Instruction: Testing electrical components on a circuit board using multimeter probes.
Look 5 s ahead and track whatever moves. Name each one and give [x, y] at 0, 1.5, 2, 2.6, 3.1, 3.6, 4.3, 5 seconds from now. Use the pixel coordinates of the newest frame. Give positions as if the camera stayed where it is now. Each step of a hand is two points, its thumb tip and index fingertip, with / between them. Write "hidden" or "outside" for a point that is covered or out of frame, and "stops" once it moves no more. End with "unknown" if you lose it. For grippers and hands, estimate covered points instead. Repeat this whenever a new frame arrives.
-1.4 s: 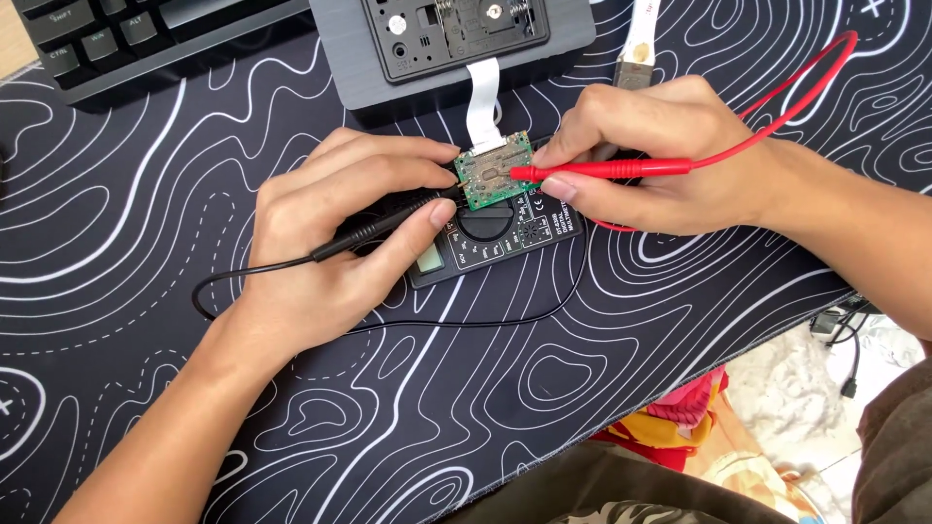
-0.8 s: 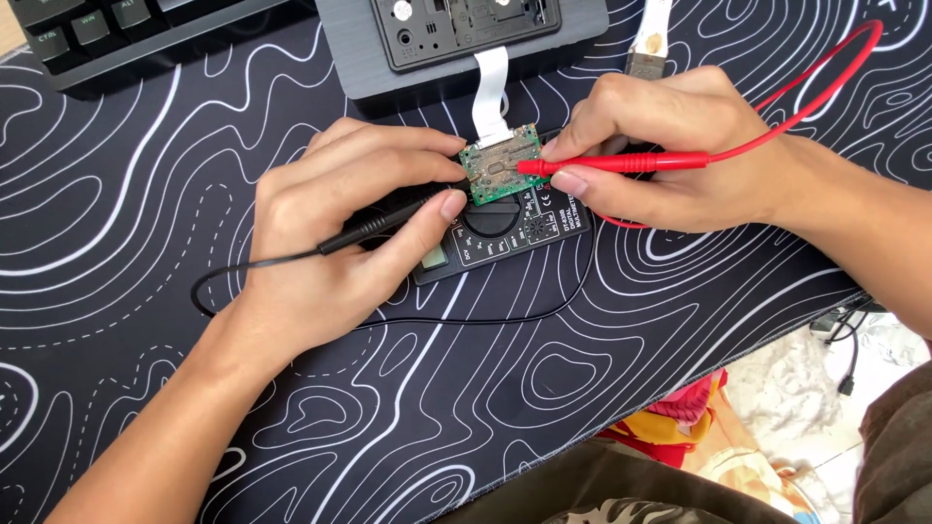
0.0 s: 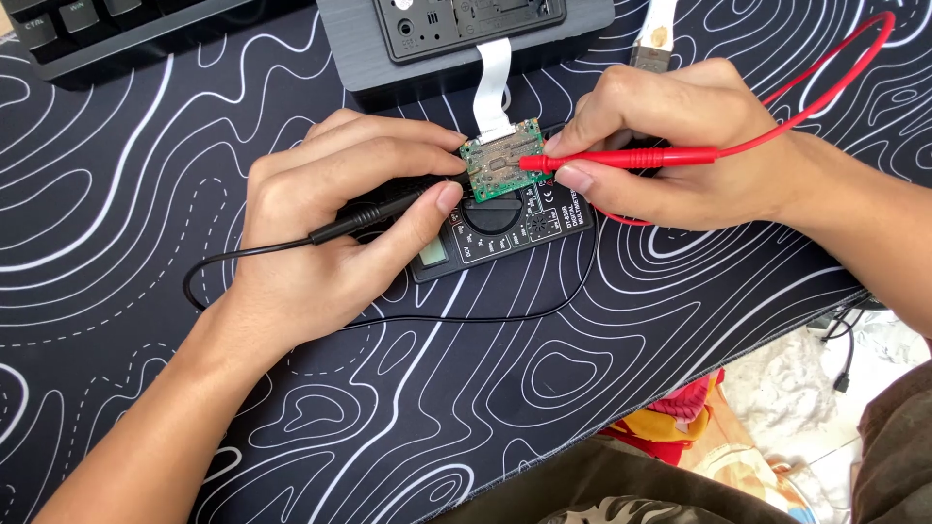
red multimeter probe: [617, 159] [619, 151] [620, 148] [621, 147] [622, 146] [622, 157] [615, 159] [601, 184]
black multimeter probe: [379, 214] [377, 196] [370, 188] [378, 190] [391, 206] stops
right hand: [563, 177]/[569, 153] [562, 168]/[564, 145] [561, 165]/[568, 139] [561, 162]/[569, 139] [560, 162]/[568, 139] [560, 173]/[580, 152] [553, 194]/[556, 152] [540, 197]/[540, 180]

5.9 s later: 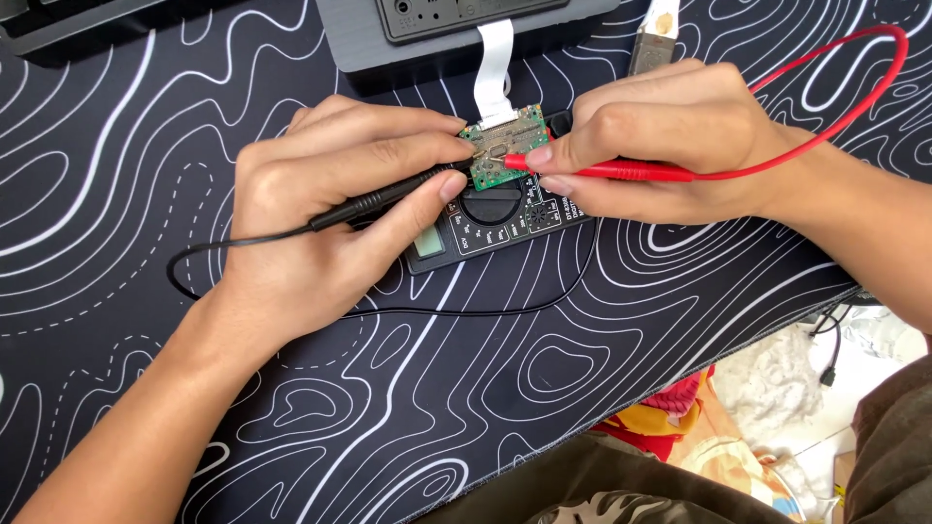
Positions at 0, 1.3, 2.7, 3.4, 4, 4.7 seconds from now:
red multimeter probe: [600, 169] [621, 148] [621, 139] [616, 135] stops
black multimeter probe: [382, 198] [389, 195] [396, 198] [404, 191] stops
left hand: [460, 175]/[469, 155] [469, 189]/[474, 157] [471, 180]/[478, 155] [474, 181]/[489, 150] stops
right hand: [542, 193]/[559, 171] [558, 169]/[572, 150] [558, 162]/[575, 140] [557, 159]/[561, 137] [556, 157]/[571, 139] [559, 156]/[556, 133]

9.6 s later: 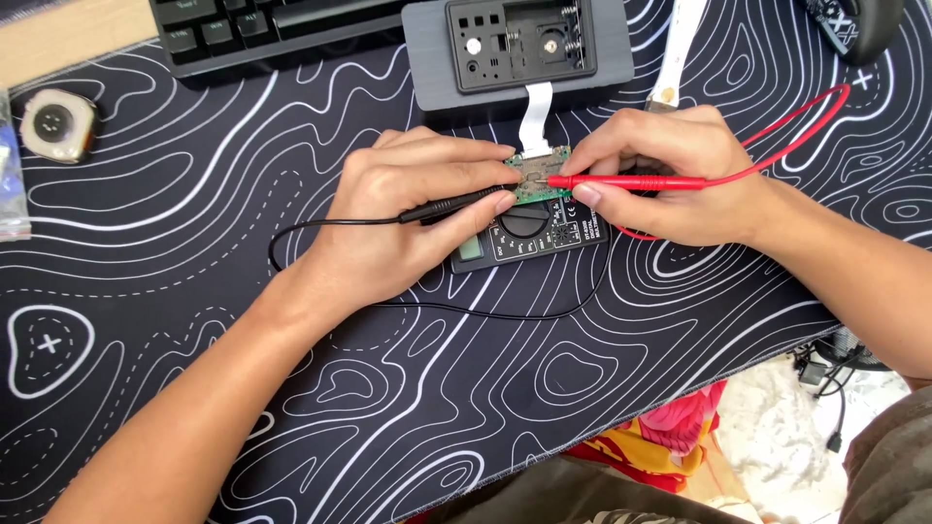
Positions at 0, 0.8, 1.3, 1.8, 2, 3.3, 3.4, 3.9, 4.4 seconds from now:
red multimeter probe: [626, 182] [644, 155] outside outside outside outside outside outside hidden
black multimeter probe: [454, 204] [468, 221] stops
black patterned computer mouse: [855, 20] [855, 20] [855, 20] outside outside outside outside outside hidden
right hand: [572, 193]/[566, 168] [604, 176]/[577, 173] outside/[885, 51] [797, 6]/outside [786, 11]/outside outside outside outside unknown

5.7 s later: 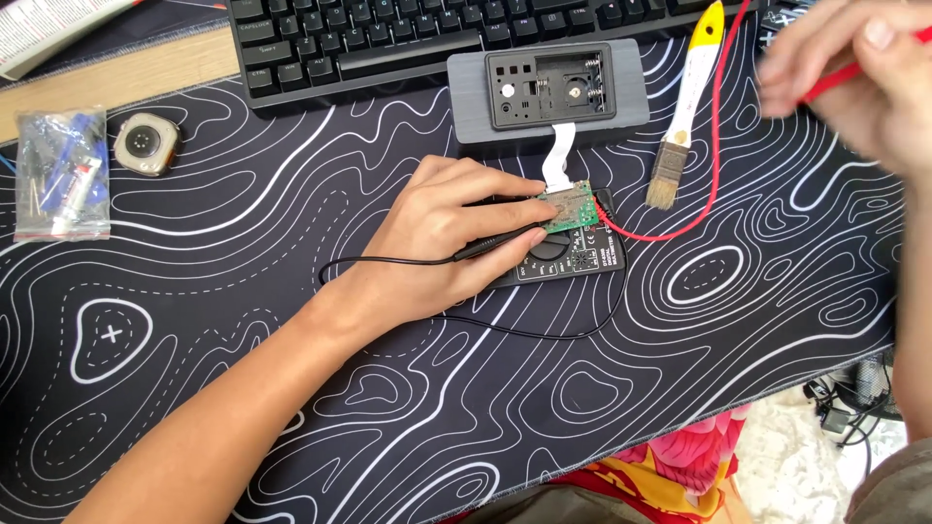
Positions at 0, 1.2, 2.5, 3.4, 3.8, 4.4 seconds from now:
red multimeter probe: [852, 70] [652, 207] [874, 29] [882, 7] stops
black patterned computer mouse: [794, 32] [794, 32] [815, 63] [840, 42] [849, 35] [856, 29]
right hand: [852, 27]/[794, 89] [616, 231]/[605, 206] [799, 35]/[851, 46] [811, 10]/outside [814, 4]/outside [816, 5]/outside

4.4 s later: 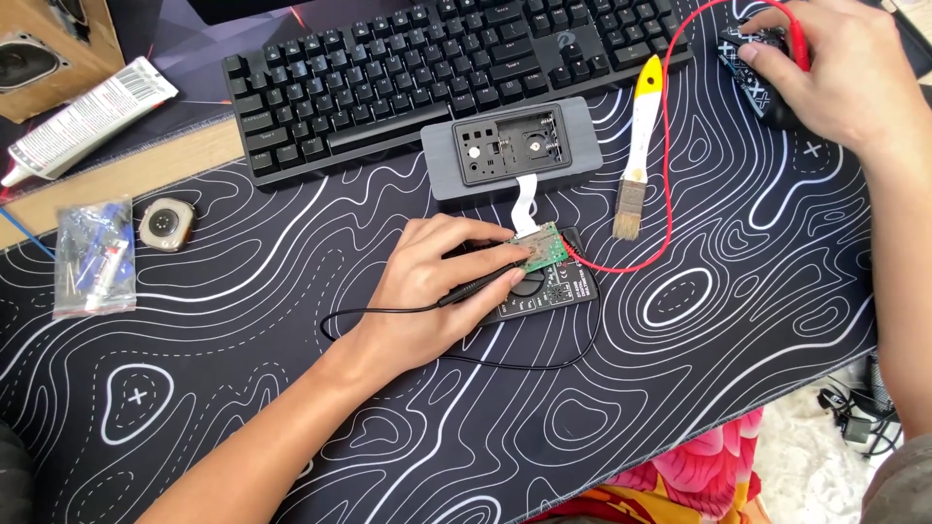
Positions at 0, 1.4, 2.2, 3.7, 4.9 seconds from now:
red multimeter probe: [798, 44] [796, 135] [603, 262] [594, 252] [600, 250]
right hand: [746, 49]/[754, 30] [767, 37]/[809, 63] [612, 273]/[664, 242] [563, 272]/[550, 252] [565, 266]/[554, 249]

